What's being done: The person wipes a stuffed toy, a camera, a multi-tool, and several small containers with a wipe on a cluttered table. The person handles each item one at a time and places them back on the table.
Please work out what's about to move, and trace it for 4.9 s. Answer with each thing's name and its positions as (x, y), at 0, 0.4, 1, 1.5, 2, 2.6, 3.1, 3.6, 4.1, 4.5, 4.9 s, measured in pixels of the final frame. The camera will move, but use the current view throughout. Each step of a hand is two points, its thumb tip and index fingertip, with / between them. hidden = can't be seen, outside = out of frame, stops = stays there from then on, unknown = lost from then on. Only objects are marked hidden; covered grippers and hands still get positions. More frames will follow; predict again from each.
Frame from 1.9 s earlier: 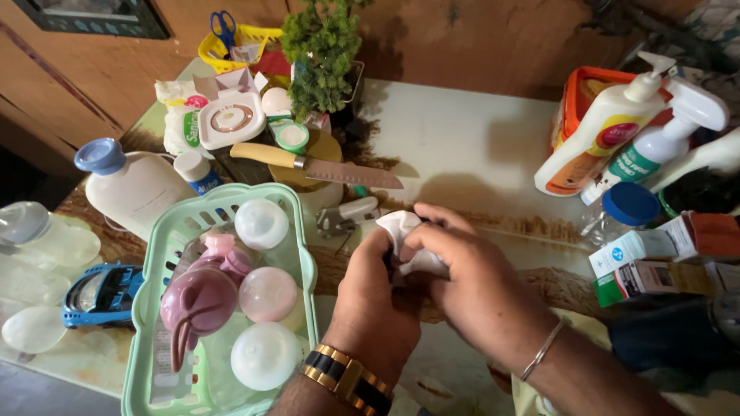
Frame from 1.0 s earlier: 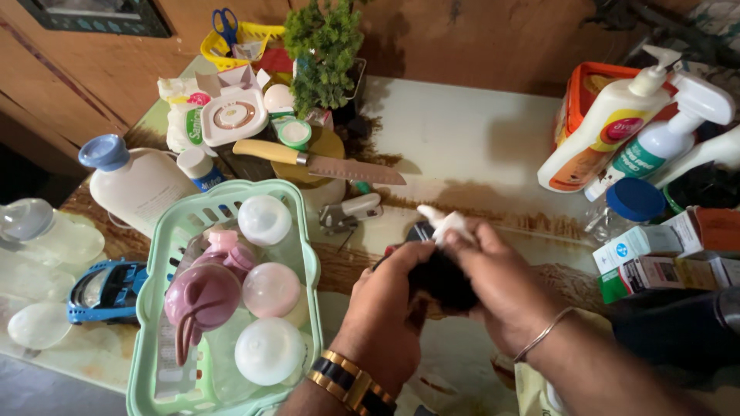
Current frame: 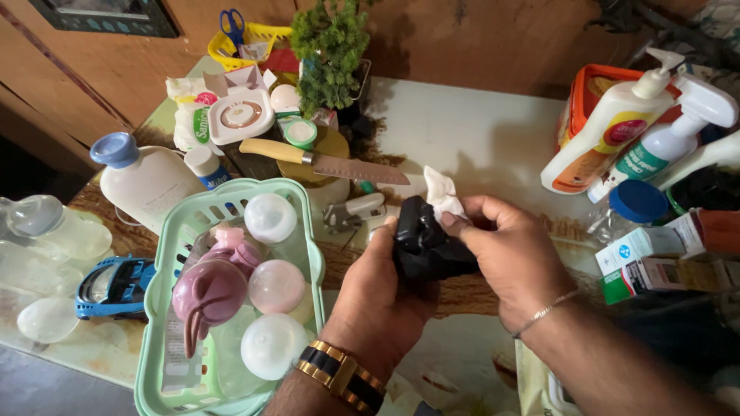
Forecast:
white wet wipe: (443, 196) (474, 199) (452, 168) (464, 202) (433, 214) (497, 175) (427, 178) (555, 296) (660, 245) (662, 273) (739, 275)
black headlamp with strap: (428, 243) (415, 224) (450, 215) (451, 253) (424, 252) (378, 204) (405, 211) (487, 223) (498, 268) (486, 256) (501, 236)
left hand: (383, 223)/(407, 225) (373, 212)/(400, 215) (454, 232)/(423, 207) (434, 212)/(467, 231) (407, 200)/(441, 219) (351, 181)/(399, 188) (383, 178)/(405, 199) (517, 235)/(496, 211) (525, 239)/(522, 240) (530, 256)/(511, 257) (519, 246)/(518, 231)
right hand: (440, 222)/(437, 219) (476, 202)/(467, 196) (470, 183)/(456, 186) (464, 207)/(466, 207) (446, 212)/(446, 204) (497, 182)/(505, 170) (457, 203)/(441, 189) (567, 201)/(514, 204) (664, 170)/(649, 172) (664, 202)/(642, 199) outside/(722, 178)

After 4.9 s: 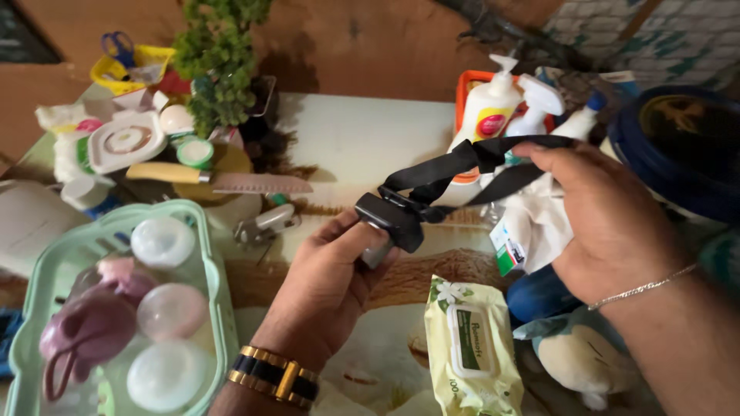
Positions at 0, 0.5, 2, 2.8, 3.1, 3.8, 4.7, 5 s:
white wet wipe: (539, 222) (578, 230) outside outside outside (464, 224) (372, 275) (371, 244)
black headlamp with strap: (391, 222) (437, 202) (669, 157) (724, 142) (703, 145) (703, 145) hidden hidden
left hand: (377, 224)/(381, 212) (426, 190)/(427, 176) outside/(734, 113) outside (736, 140)/(710, 85) (411, 253)/(385, 213) (312, 278)/(287, 258) (290, 269)/(263, 249)
right hand: (532, 152)/(518, 146) (574, 156)/(560, 160) outside outside outside (484, 246)/(449, 224) (362, 342)/(354, 303) (364, 306)/(354, 272)

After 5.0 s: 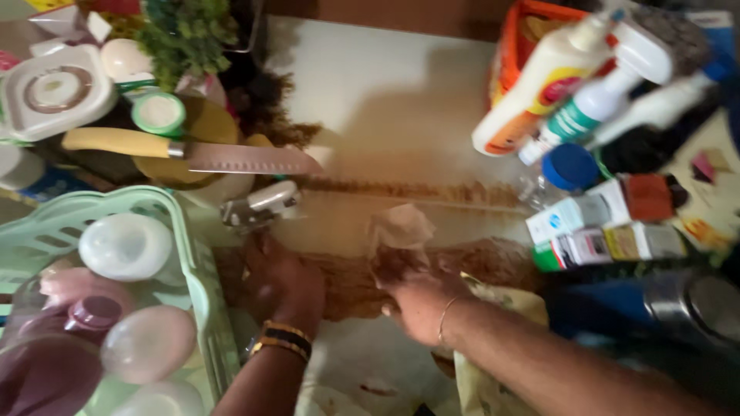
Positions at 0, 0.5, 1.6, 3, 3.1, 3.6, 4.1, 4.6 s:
white wet wipe: (400, 229) (441, 144) (370, 182) (547, 207) (569, 213) (586, 151) outside outside
white and metal stapler: (261, 206) (281, 196) (303, 224) (490, 237) (509, 237) (513, 269) (372, 273) (479, 314)
left hand: (299, 255)/(266, 229) (277, 218)/(250, 201) (320, 237)/(295, 247) (503, 248)/(513, 252) (531, 260)/(530, 244) (564, 270)/(535, 246) (377, 264)/(461, 273) (468, 298)/(540, 323)
right hand: (391, 306)/(377, 260) (409, 194)/(395, 167) (376, 215)/(378, 203) (555, 233)/(501, 180) (574, 231)/(520, 198) (621, 206)/(566, 150) outside outside/(540, 383)

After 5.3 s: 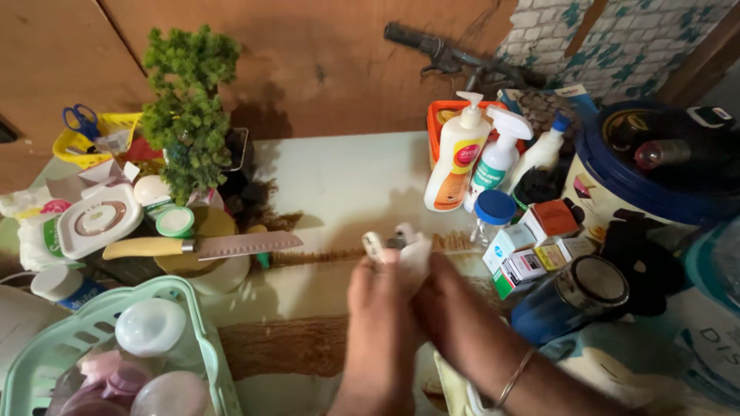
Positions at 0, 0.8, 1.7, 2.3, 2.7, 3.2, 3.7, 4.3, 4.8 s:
white wet wipe: (413, 257) (423, 311) (479, 285) (469, 215) (348, 221) (363, 220) (378, 247) (420, 248) (419, 242)
white and metal stapler: (385, 252) (372, 281) (459, 317) (425, 291) (339, 197) hidden hidden (430, 334) (430, 338)
left hand: (383, 253)/(402, 260) (332, 254)/(377, 263) (429, 260)/(457, 268) (403, 240)/(450, 284) (305, 211)/(387, 211) (311, 225)/(367, 205) (341, 229)/(396, 210) (388, 261)/(434, 268) (396, 250)/(443, 278)
right hand: (406, 278)/(394, 272) (433, 319)/(420, 307) (497, 249)/(468, 259) (487, 184)/(468, 166) (397, 317)/(369, 279) (406, 290)/(364, 232) (407, 219)/(368, 177) (424, 216)/(397, 208) (435, 219)/(420, 229)

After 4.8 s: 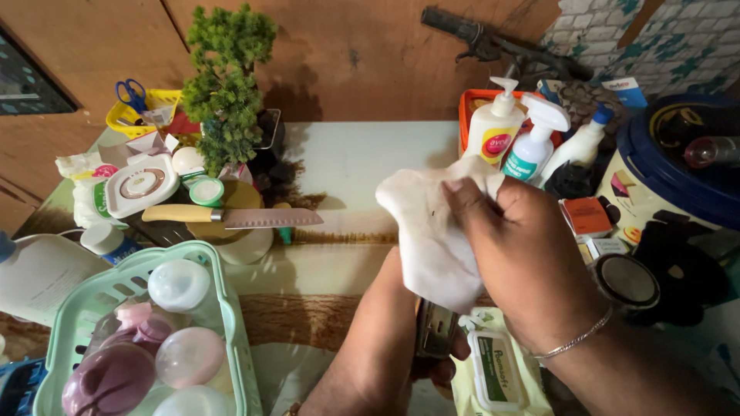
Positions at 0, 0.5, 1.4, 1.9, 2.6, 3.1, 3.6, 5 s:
white wet wipe: (434, 229) (468, 208) (352, 263) (400, 227) (370, 277) (363, 269) (336, 259) (384, 190)
white and metal stapler: (436, 324) (413, 276) hidden hidden (346, 186) (356, 165) (325, 149) (422, 290)
left hand: (409, 234)/(455, 266) (398, 238)/(436, 263) (335, 228)/(371, 222) (389, 217)/(431, 207) (336, 183)/(388, 183) (342, 204)/(389, 181) (402, 136)/(417, 120) (391, 226)/(435, 225)
right hand: (451, 207)/(435, 216) (504, 188)/(484, 177) (375, 293)/(338, 210) (403, 235)/(391, 159) (387, 289)/(373, 198) (399, 282)/(379, 195) (384, 280)/(351, 194) (426, 170)/(404, 175)

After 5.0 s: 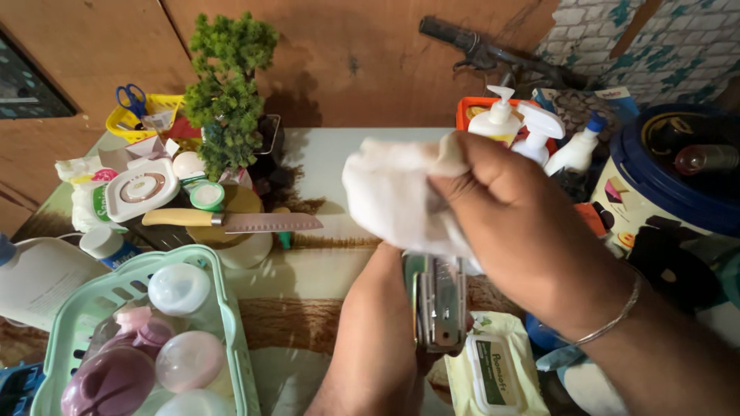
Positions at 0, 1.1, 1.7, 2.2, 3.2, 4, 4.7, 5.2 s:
white wet wipe: (399, 194) (450, 174) (530, 138) (331, 289) (373, 272) (449, 274) (705, 216) (707, 215)
white and metal stapler: (437, 295) (439, 278) (464, 263) (332, 207) (324, 209) (380, 204) (637, 149) (679, 98)
left hand: (406, 230)/(450, 229) (412, 216)/(473, 235) (415, 209)/(481, 235) (302, 200)/(372, 178) (300, 196)/(362, 195) (347, 174)/(412, 176) (711, 175)/(678, 190) (687, 117)/(676, 115)
right hand: (443, 175)/(419, 180) (486, 205)/(429, 187) (544, 141)/(485, 138) (386, 312)/(347, 219) (417, 280)/(387, 251) (450, 256)/(425, 249) (666, 226)/(650, 201) (726, 216)/(721, 190)

